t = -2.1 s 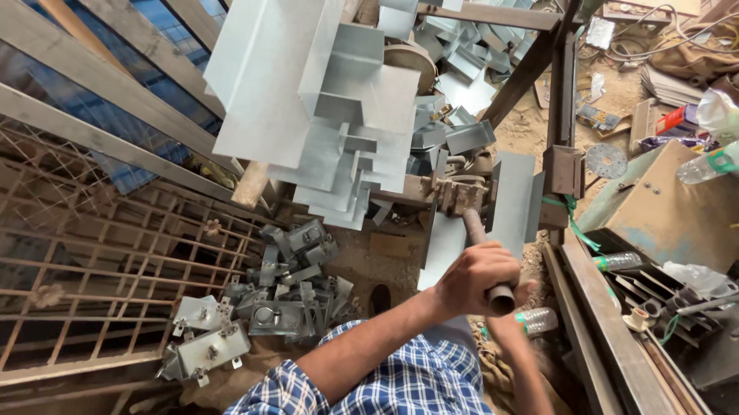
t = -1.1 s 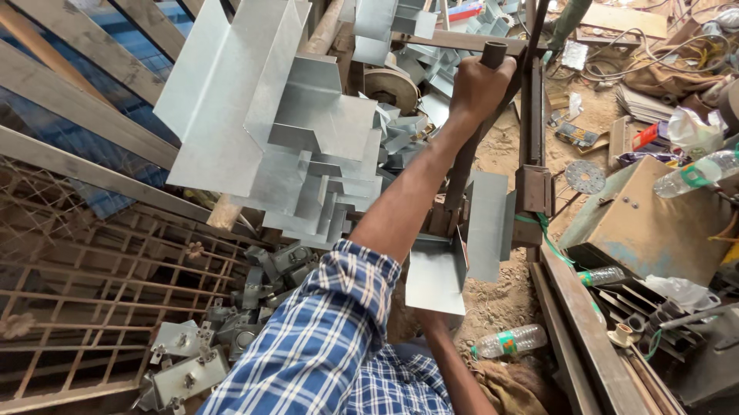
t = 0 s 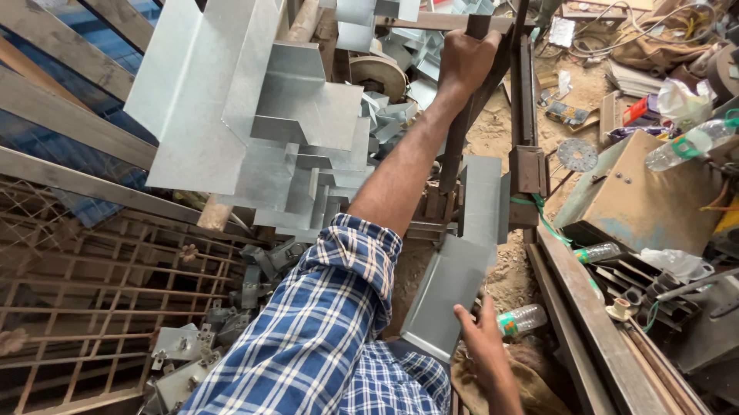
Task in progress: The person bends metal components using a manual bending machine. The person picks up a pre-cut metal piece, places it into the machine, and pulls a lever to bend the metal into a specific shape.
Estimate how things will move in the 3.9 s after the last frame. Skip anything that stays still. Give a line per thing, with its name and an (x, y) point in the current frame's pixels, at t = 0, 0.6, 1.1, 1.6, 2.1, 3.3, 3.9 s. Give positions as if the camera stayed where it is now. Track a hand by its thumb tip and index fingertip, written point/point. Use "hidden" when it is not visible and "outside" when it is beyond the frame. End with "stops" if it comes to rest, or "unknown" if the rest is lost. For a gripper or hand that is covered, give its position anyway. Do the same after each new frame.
bending machine pipe lever: (461, 115) (463, 116) (464, 113) (463, 118) (466, 117) (468, 142) (455, 237)
folded galvanized metal piece: (447, 297) (425, 275) (427, 273) (423, 266) (425, 266) (411, 269) (407, 263)
left hand: (493, 39)/(487, 59) (493, 39)/(487, 59) (493, 42)/(486, 61) (492, 42)/(486, 60) (496, 45)/(489, 63) (509, 107)/(498, 133) (489, 276)/(471, 290)
right hand: (457, 305)/(475, 292) (437, 280)/(449, 257) (444, 280)/(452, 249) (443, 258)/(450, 234) (444, 259)/(451, 233) (443, 257)/(448, 241) (490, 297)/(501, 273)

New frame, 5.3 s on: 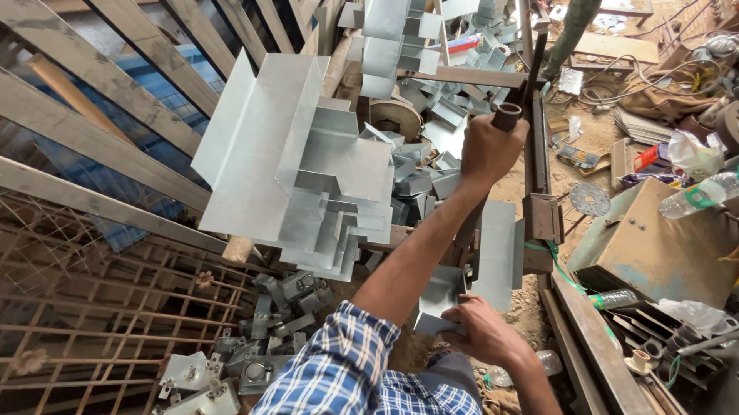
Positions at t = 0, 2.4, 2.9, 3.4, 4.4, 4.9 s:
bending machine pipe lever: (485, 173) (462, 330) (462, 330) (462, 330) (454, 334) (472, 301)
folded galvanized metal piece: (441, 300) (400, 199) (400, 204) (404, 208) (417, 208) (417, 208)
folded galvanized metal piece: (499, 254) (499, 254) (499, 254) (499, 254) (498, 258) (530, 283)
right hand: (446, 341)/(444, 326) (412, 199)/(412, 197) (419, 215)/(419, 212) (429, 217)/(413, 214) (512, 261)/(530, 264) (543, 305)/(557, 299)

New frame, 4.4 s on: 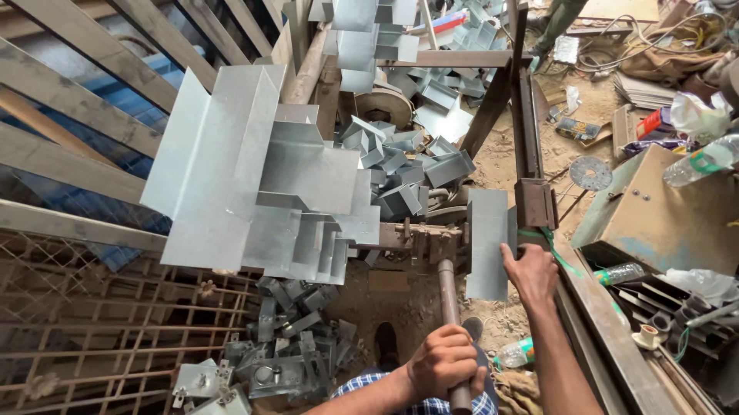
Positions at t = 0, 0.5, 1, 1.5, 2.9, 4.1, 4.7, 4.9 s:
bending machine pipe lever: (453, 323) (468, 289) (468, 163) (459, 150) (457, 146) stops
folded galvanized metal piece: (491, 244) (525, 267) (490, 311) (465, 313) (434, 312) (428, 303) stops
left hand: (481, 368)/(460, 374) (495, 313)/(480, 320) (492, 114)/(489, 133) (481, 94)/(480, 110) (478, 87)/(478, 105) stops
right hand: (505, 246)/(523, 248) (538, 290)/(552, 282) (505, 341)/(515, 319) (484, 337)/(498, 311) (454, 322)/(452, 302) (453, 307)/(448, 290) stops

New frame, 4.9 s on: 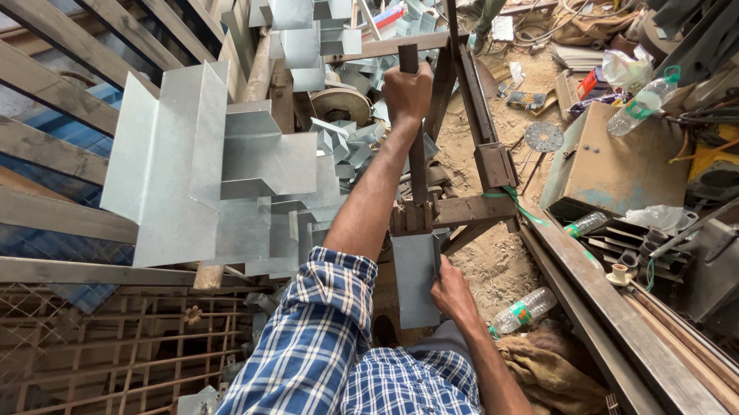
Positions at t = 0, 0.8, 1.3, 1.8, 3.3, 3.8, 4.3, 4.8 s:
bending machine pipe lever: (415, 129) (423, 174) (415, 157) (426, 279) (426, 154) (411, 131) stops
folded galvanized metal piece: (417, 280) (411, 276) (411, 276) (411, 276) (421, 276) (418, 249) (432, 266) (509, 281)
left hand: (420, 66)/(422, 84) (449, 132)/(442, 148) (454, 135)/(446, 134) (469, 261)/(455, 223) (455, 108)/(449, 126) (426, 63)/(424, 83) stops
right hand: (443, 277)/(434, 266) (452, 234)/(456, 227) (377, 95)/(381, 93) (396, 272)/(377, 235) (432, 285)/(440, 249) (385, 250)/(410, 244) (416, 276)/(445, 242) (538, 296)/(518, 284)

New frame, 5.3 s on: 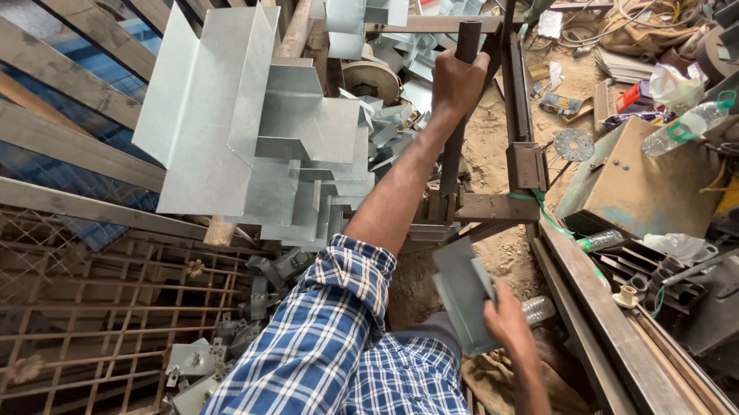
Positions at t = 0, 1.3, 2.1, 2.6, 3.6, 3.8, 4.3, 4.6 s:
bending machine pipe lever: (456, 118) (457, 115) (457, 112) (458, 112) (454, 115) (455, 122) (462, 153) (457, 162)
folded galvanized metal piece: (466, 294) (430, 264) (430, 266) (431, 265) (427, 266) (430, 268) (428, 258) (420, 264)
left hand: (481, 56)/(476, 75) (480, 55)/(475, 73) (478, 53)/(473, 68) (479, 53)/(476, 71) (477, 52)/(474, 69) (479, 59)/(476, 79) (502, 120)/(491, 141) (498, 127)/(492, 132)
right hand: (490, 302)/(492, 276) (441, 267)/(444, 242) (444, 267)/(448, 237) (445, 266)/(449, 237) (444, 268)/(444, 240) (442, 264)/(446, 242) (444, 262)/(457, 234) (491, 199)/(502, 191)

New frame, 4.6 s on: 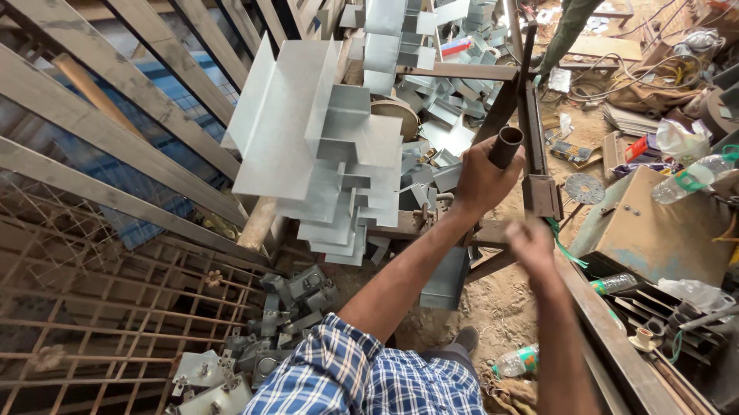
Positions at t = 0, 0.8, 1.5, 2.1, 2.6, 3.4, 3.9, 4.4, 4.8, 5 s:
bending machine pipe lever: (485, 179) (471, 208) (473, 273) (477, 276) (485, 217) (489, 162) (489, 156) (488, 160) (491, 159) (495, 163)
folded galvanized metal piece: (446, 278) (446, 278) (446, 278) (443, 266) (444, 268) (452, 272) (452, 272) (452, 271) (451, 274) (460, 298)
left hand: (522, 150)/(516, 155) (516, 208)/(505, 193) (504, 286)/(504, 278) (510, 290)/(490, 293) (524, 205)/(514, 216) (516, 124)/(508, 141) (518, 121)/(511, 136) (515, 121)/(512, 139) (517, 121)/(513, 138) (522, 129)/(516, 143)
right hand: (510, 222)/(520, 217) (490, 178)/(463, 163) (473, 309)/(449, 277) (438, 302)/(448, 283) (443, 308)/(439, 293) (458, 304)/(451, 291) (450, 292)/(445, 282) (453, 286)/(446, 278) (450, 296)/(443, 282) (471, 319)/(462, 309)

